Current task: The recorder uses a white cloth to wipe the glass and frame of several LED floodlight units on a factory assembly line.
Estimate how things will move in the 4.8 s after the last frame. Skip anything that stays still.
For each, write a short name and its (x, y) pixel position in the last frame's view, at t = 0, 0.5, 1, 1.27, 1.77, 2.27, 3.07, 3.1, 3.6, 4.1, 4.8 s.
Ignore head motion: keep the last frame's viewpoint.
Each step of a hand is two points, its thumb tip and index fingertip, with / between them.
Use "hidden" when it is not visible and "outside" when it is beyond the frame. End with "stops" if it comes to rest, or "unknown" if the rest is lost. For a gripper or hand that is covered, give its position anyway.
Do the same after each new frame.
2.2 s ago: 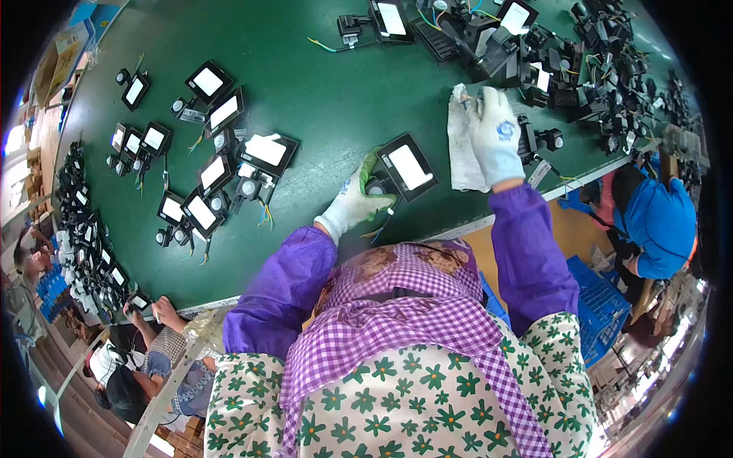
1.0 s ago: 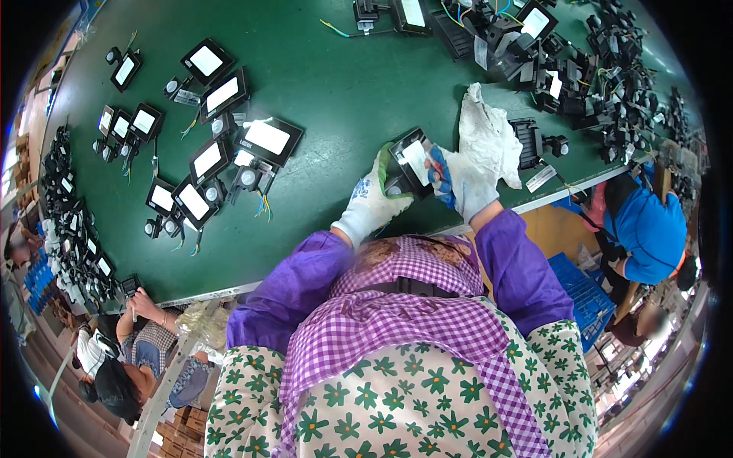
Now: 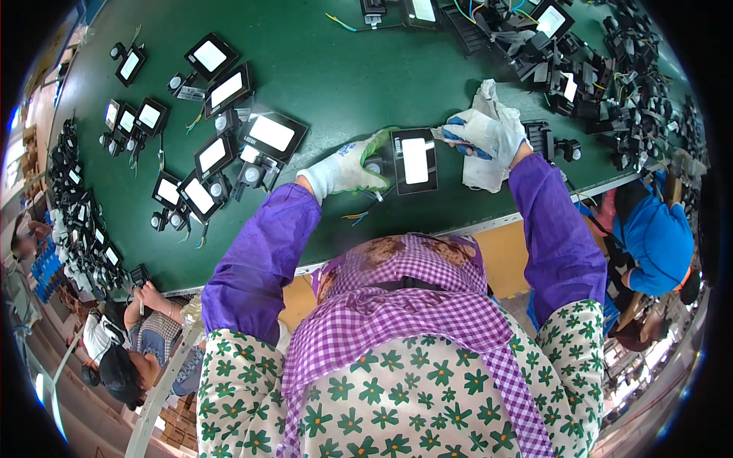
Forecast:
white wiping cloth: (488, 143) (488, 143) (488, 143) (488, 143) (488, 143) (478, 143) (406, 214) (407, 213) (414, 187) (467, 178) (501, 183)
black LED floodlight with sensor: (413, 160) (413, 159) (411, 161) (413, 161) (413, 160) (424, 163) (422, 154) (422, 152) (369, 95) (195, 111) (194, 107)
black LED floodlight with sensor: (421, 10) (421, 10) (421, 10) (421, 10) (421, 10) (421, 10) (421, 10) (421, 10) (421, 10) (421, 10) (430, 88)
left hand: (383, 187)/(390, 142) (382, 184)/(392, 136) (379, 187)/(391, 136) (382, 188)/(393, 136) (381, 184)/(395, 131) (402, 194)/(399, 141) (413, 199)/(402, 145) (415, 199)/(403, 144) (361, 131)/(331, 96) (210, 127)/(172, 127) (410, 118)/(395, 104)
right hand: (440, 131)/(448, 144) (440, 129)/(443, 140) (447, 143)/(453, 157) (446, 137)/(449, 150) (444, 133)/(451, 146) (501, 107)/(510, 94) (419, 162)/(422, 152) (417, 165)/(421, 156) (437, 123)/(444, 115) (465, 147)/(470, 146) (477, 146)/(477, 145)

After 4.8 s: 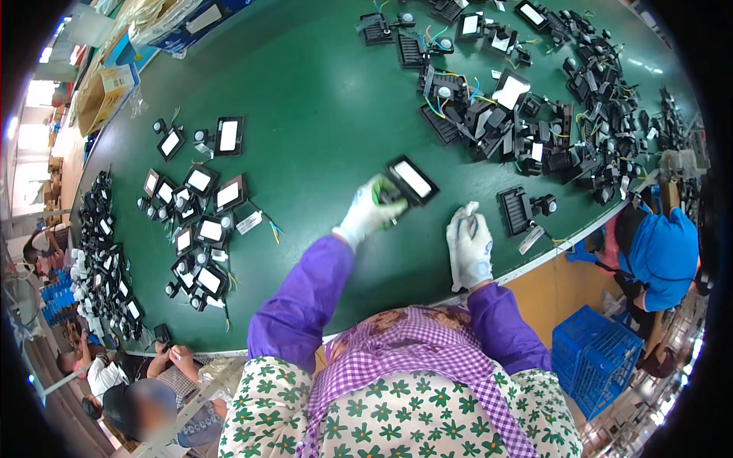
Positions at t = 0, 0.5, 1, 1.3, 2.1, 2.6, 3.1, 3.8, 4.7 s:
white wiping cloth: (458, 244) (433, 255) (432, 253) (431, 253) (429, 269) (426, 218) (420, 237) (426, 260) (434, 262)
black LED floodlight with sensor: (412, 180) (408, 228) (405, 226) (404, 228) (407, 227) (389, 245) (402, 223) (405, 224) (409, 225)
left hand: (402, 207)/(390, 196) (383, 264)/(386, 241) (391, 251)/(376, 243) (402, 259)/(384, 213) (402, 261)/(383, 218) (407, 262)/(394, 225) (412, 258)/(394, 217) (415, 260)/(390, 229) (415, 263)/(394, 220)
right hand: (460, 221)/(462, 221) (424, 229)/(432, 220) (420, 230)/(428, 218) (421, 231)/(430, 219) (421, 227)/(426, 219) (376, 211)/(379, 198) (410, 206)/(414, 195) (424, 217)/(430, 209) (426, 226)/(431, 217)

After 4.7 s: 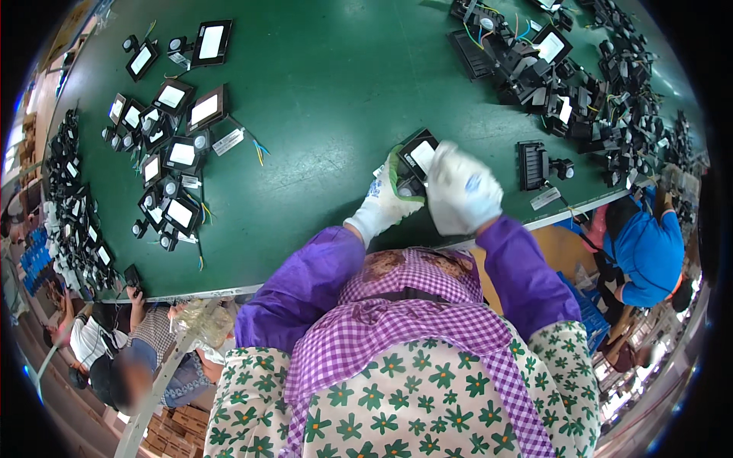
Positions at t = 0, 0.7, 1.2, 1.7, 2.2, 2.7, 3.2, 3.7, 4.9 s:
white wiping cloth: (448, 204) (444, 174) (452, 210) (452, 205) (447, 207) (437, 182) (410, 209) (416, 210) (409, 213)
black LED floodlight with sensor: (421, 157) (325, 150) (255, 142) stops
black LED floodlight with sensor: (471, 54) (471, 54) (475, 58) (381, 106) (403, 156) (392, 159) (393, 149) (396, 160) (403, 154)
black LED floodlight with sensor: hidden hidden hidden (443, 117) (444, 95) stops
left hand: (422, 201)/(402, 149) (319, 188)/(294, 146) (482, 37)/(492, 27) (433, 148)/(418, 117) (374, 169)/(380, 151) (346, 177)/(349, 160) (381, 184)/(351, 165) (396, 204)/(376, 159) (396, 209)/(390, 162)
right hand: (440, 162)/(446, 153) (446, 125)/(451, 117) (458, 174)/(464, 169) (466, 165)/(471, 161) (466, 166)/(470, 166) (426, 140)/(432, 129) (408, 168)/(419, 154) (421, 166)/(427, 157) (386, 176)/(386, 160)

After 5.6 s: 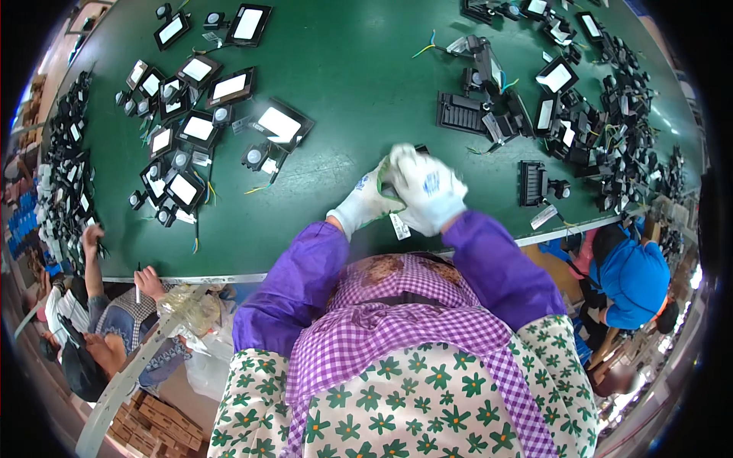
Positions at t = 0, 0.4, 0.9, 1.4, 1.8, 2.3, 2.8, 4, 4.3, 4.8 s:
white wiping cloth: (423, 206) (430, 214) (435, 224) (458, 188) (449, 207) (419, 216) (436, 194) (439, 190) (438, 180) (439, 177)
black LED floodlight with sensor: (410, 163) (416, 172) (419, 177) (415, 172) (414, 172) (409, 162) (311, 97) (278, 80) stops
black LED floodlight with sensor: (462, 112) (462, 112) (462, 112) (462, 112) (462, 112) (462, 112) (462, 112) (439, 129) (429, 132) (420, 141)
left hand: (404, 206)/(402, 164) (407, 207)/(399, 156) (403, 206)/(404, 157) (392, 201)/(393, 153) (389, 200)/(388, 155) (396, 199)/(396, 156) (310, 125)/(289, 113) (427, 167)/(421, 150) (413, 191)/(412, 166) (407, 223)/(415, 197)
right hand: (396, 172)/(398, 157) (428, 180)/(436, 167) (431, 180)/(439, 173) (472, 140)/(475, 141) (461, 166)/(468, 158) (404, 180)/(401, 162) (438, 156)/(446, 147) (453, 150)/(460, 142) (445, 133)/(449, 130) (437, 129)/(441, 125)

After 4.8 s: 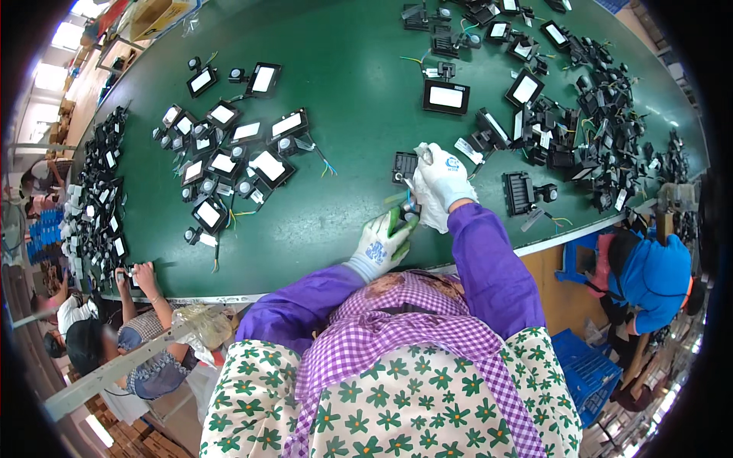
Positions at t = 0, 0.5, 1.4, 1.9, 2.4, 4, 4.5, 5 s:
white wiping cloth: (431, 200) (454, 213) (476, 205) (446, 220) (432, 221) (424, 218) (429, 209) (428, 197)
black LED floodlight with sensor: (408, 168) (415, 175) (420, 188) (402, 195) (410, 195) stops
left hand: (404, 245)/(409, 219) (412, 230)/(422, 205) (430, 200)/(415, 180) (388, 211)/(378, 184) (409, 230)/(394, 196) (412, 229)/(406, 188) stops
right hand: (423, 157)/(427, 155) (461, 171)/(468, 164) (495, 159)/(492, 159) (464, 179)/(466, 179) (433, 182)/(439, 179) (404, 184)/(407, 176) (424, 172)/(428, 167) (421, 157)/(427, 152)

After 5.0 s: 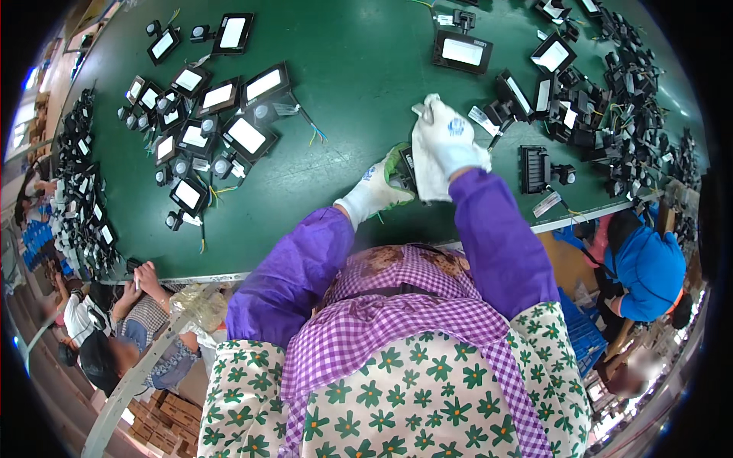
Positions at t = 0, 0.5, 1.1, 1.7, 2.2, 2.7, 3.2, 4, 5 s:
white wiping cloth: (431, 164) (471, 177) (434, 210) (435, 204) (442, 208) (447, 182) (435, 185) (443, 185) (434, 211)
black LED floodlight with sensor: (409, 164) (407, 153) (407, 156) (305, 148) stops
black LED floodlight with sensor: (462, 52) (462, 52) (462, 52) (462, 52) (446, 53) (437, 127) (425, 137) (427, 142) (423, 153)
left hand: (409, 199)/(407, 149) (398, 188)/(381, 145) (403, 190)/(382, 149) (305, 172)/(276, 140) (435, 32)/(452, 29) (419, 166)/(421, 147) (409, 175)/(406, 169) (423, 190)/(414, 158) (418, 182)/(392, 137)
right hand: (424, 118)/(431, 111) (489, 127)/(491, 122) (433, 163)/(439, 156) (446, 165)/(451, 160) (448, 172)/(453, 169) (458, 140)/(463, 140) (445, 143)/(447, 137) (454, 137)/(461, 134) (431, 166)/(438, 156)

